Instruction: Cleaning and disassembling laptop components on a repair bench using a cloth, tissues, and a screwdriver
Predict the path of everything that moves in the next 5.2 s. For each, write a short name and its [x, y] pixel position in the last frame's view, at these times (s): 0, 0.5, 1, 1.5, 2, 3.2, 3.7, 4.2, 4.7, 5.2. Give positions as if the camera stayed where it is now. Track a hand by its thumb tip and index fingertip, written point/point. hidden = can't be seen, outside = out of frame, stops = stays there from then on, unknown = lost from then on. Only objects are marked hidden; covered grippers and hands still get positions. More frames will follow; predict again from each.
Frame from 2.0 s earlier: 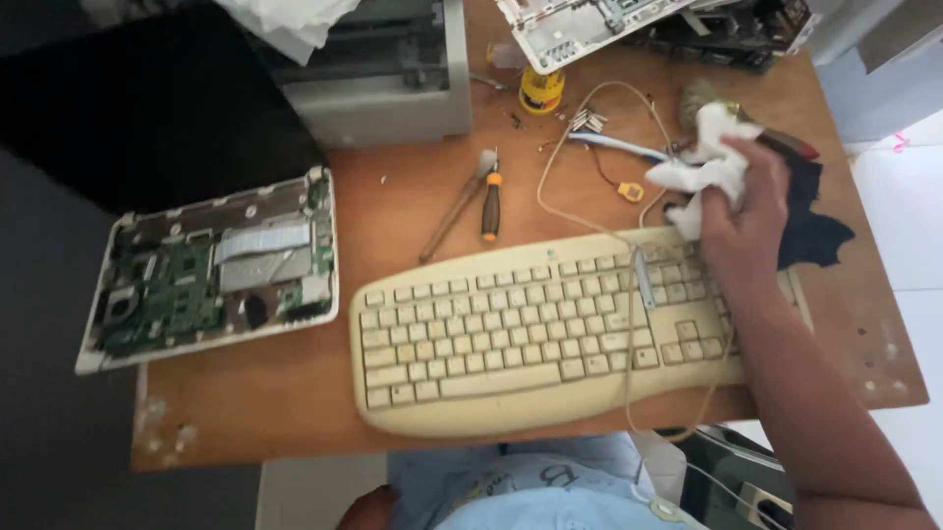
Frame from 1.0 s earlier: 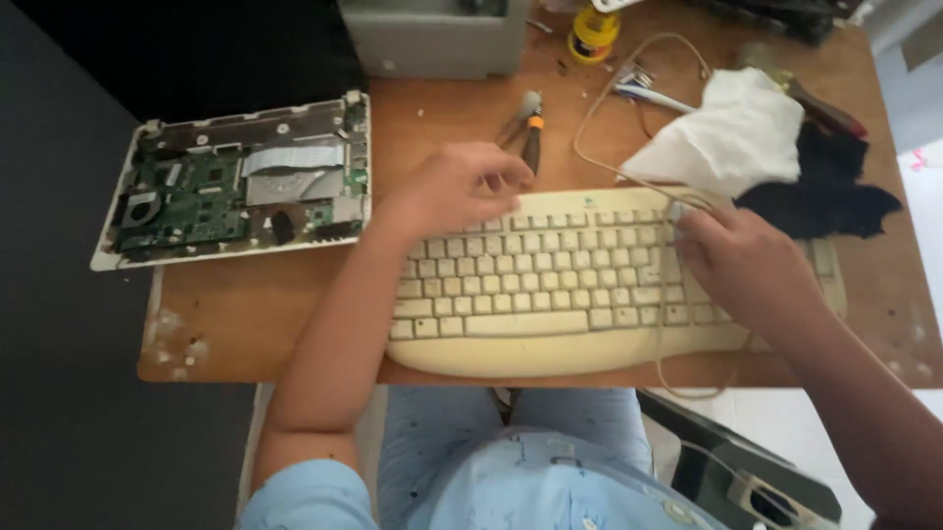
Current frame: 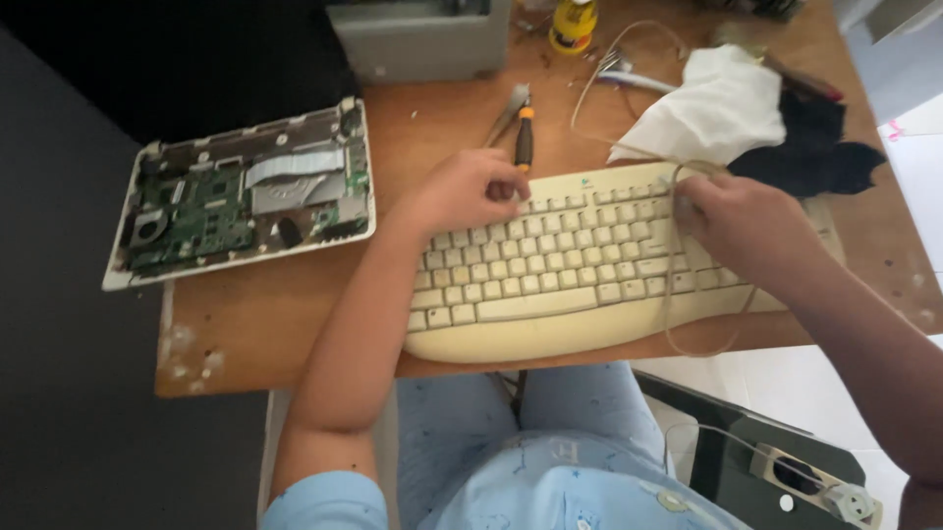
light blue flat pry tool: [672, 188] [718, 172] [551, 185] [535, 182] [532, 191] [527, 187] [531, 193] hidden hidden hidden
right hand: [681, 214]/[686, 195] [759, 184]/[732, 167] [544, 203]/[546, 183] [558, 203]/[549, 189] [550, 208]/[554, 208] [556, 209]/[550, 201] [560, 203]/[559, 198] [553, 211]/[554, 208] [552, 210]/[553, 205] [547, 201]/[554, 204]

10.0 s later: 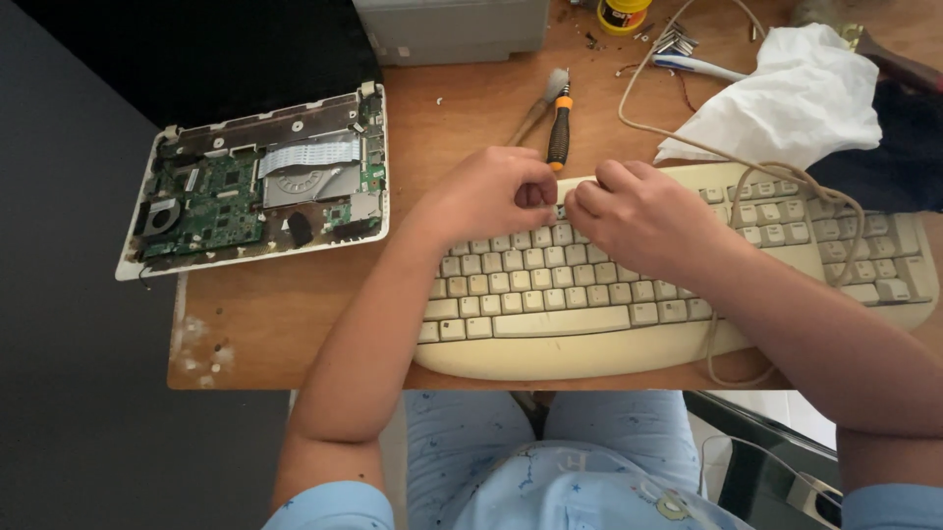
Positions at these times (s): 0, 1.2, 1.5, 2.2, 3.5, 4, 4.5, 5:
white tissue: [787, 103] [787, 103] [762, 103] [584, 98] [571, 130] [585, 133] [583, 148] [595, 100]
beige keycap: [557, 209] [542, 136] [536, 129] [526, 101] hidden hidden hidden [545, 124]
left hand: [550, 222]/[545, 209] [539, 150]/[544, 127] [535, 135]/[546, 120] [526, 115]/[519, 87] [557, 143]/[551, 97] [563, 153]/[562, 102] [564, 147]/[558, 104] [561, 145]/[548, 115]
right hand: [591, 211]/[593, 213] [617, 137]/[618, 125] [774, 100]/[810, 71] [615, 99]/[582, 95] [566, 142]/[571, 98] [587, 111]/[584, 95] [570, 140]/[571, 102] [606, 86]/[603, 73]

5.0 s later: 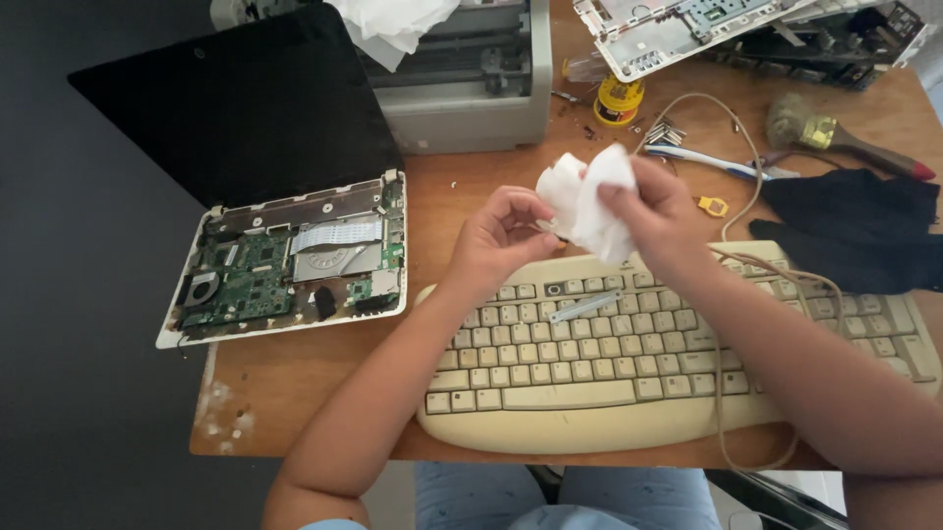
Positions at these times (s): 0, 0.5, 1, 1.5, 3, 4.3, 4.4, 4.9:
white tissue: [589, 200] [554, 208] [560, 192] [574, 169] [545, 205] [580, 230] [602, 187] [605, 180]
beige keycap: [544, 224] [541, 214] [538, 206] [540, 206] hidden [552, 225] [562, 244] [562, 289]
left hand: [560, 239]/[548, 212] [549, 231]/[534, 184] [537, 213]/[532, 182] [539, 219]/[534, 187] [545, 223]/[524, 174] [549, 235]/[556, 219] [560, 252]/[569, 240] [564, 289]/[567, 285]
right hand: [599, 190]/[595, 178] [582, 226]/[550, 214] [601, 211]/[558, 198] [606, 196]/[571, 171] [586, 217]/[541, 203] [568, 281]/[597, 223] [593, 198]/[625, 180] [593, 175]/[632, 183]

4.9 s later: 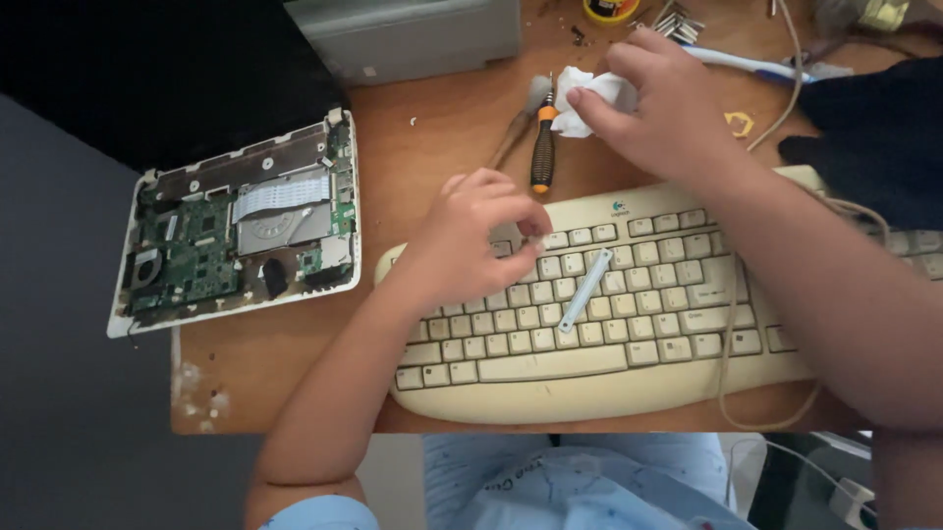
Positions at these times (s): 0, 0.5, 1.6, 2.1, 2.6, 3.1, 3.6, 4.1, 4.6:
left hand: [538, 243]/[542, 238] [534, 243]/[539, 236] [535, 248]/[536, 241] [530, 250]/[536, 242] [532, 247]/[536, 242] [532, 248]/[536, 244] [535, 247]/[535, 242] [540, 234]/[544, 224] [537, 233]/[535, 210]
right hand: [575, 93]/[625, 100] [570, 101]/[602, 101] [572, 105]/[608, 106] [572, 105]/[606, 105] [575, 106]/[601, 102] [573, 108]/[604, 108] [572, 111]/[601, 111] stops

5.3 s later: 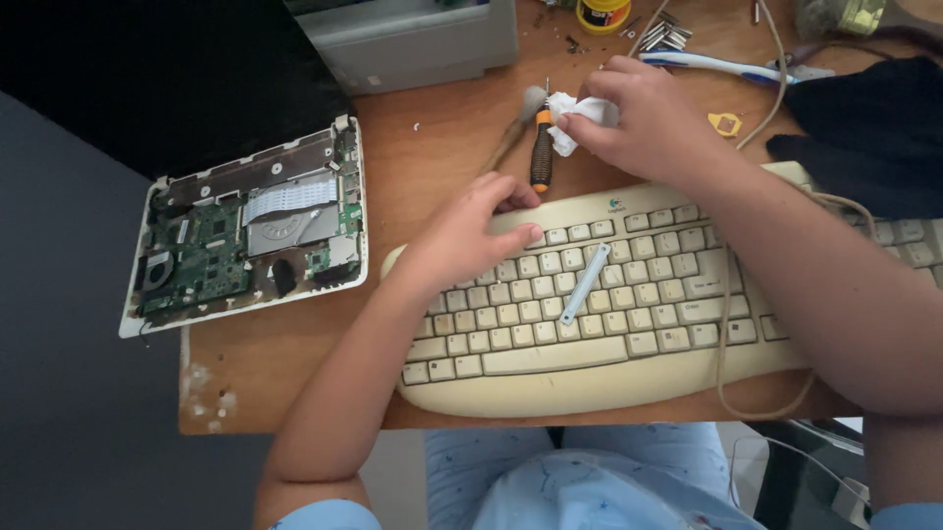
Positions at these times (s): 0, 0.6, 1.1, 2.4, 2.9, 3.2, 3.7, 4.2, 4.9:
white tissue: [578, 119] [577, 120] [579, 119] [605, 107] stops
light blue flat pry tool: [585, 284] [585, 284] [585, 284] hidden hidden hidden hidden hidden [545, 198]
left hand: [537, 232]/[535, 211] [537, 234]/[533, 212] [536, 230]/[535, 208] [502, 169]/[509, 153] [509, 201]/[502, 198] [503, 235]/[508, 219] [496, 236]/[502, 223] [497, 253]/[489, 241] [499, 260]/[488, 245]
right hand: [560, 119]/[590, 118] [563, 119]/[590, 117] [569, 118]/[597, 117] [549, 209]/[531, 208] [519, 217]/[521, 233] [513, 222]/[512, 242] [523, 227]/[520, 226] [543, 219]/[539, 221] [547, 205]/[539, 187]

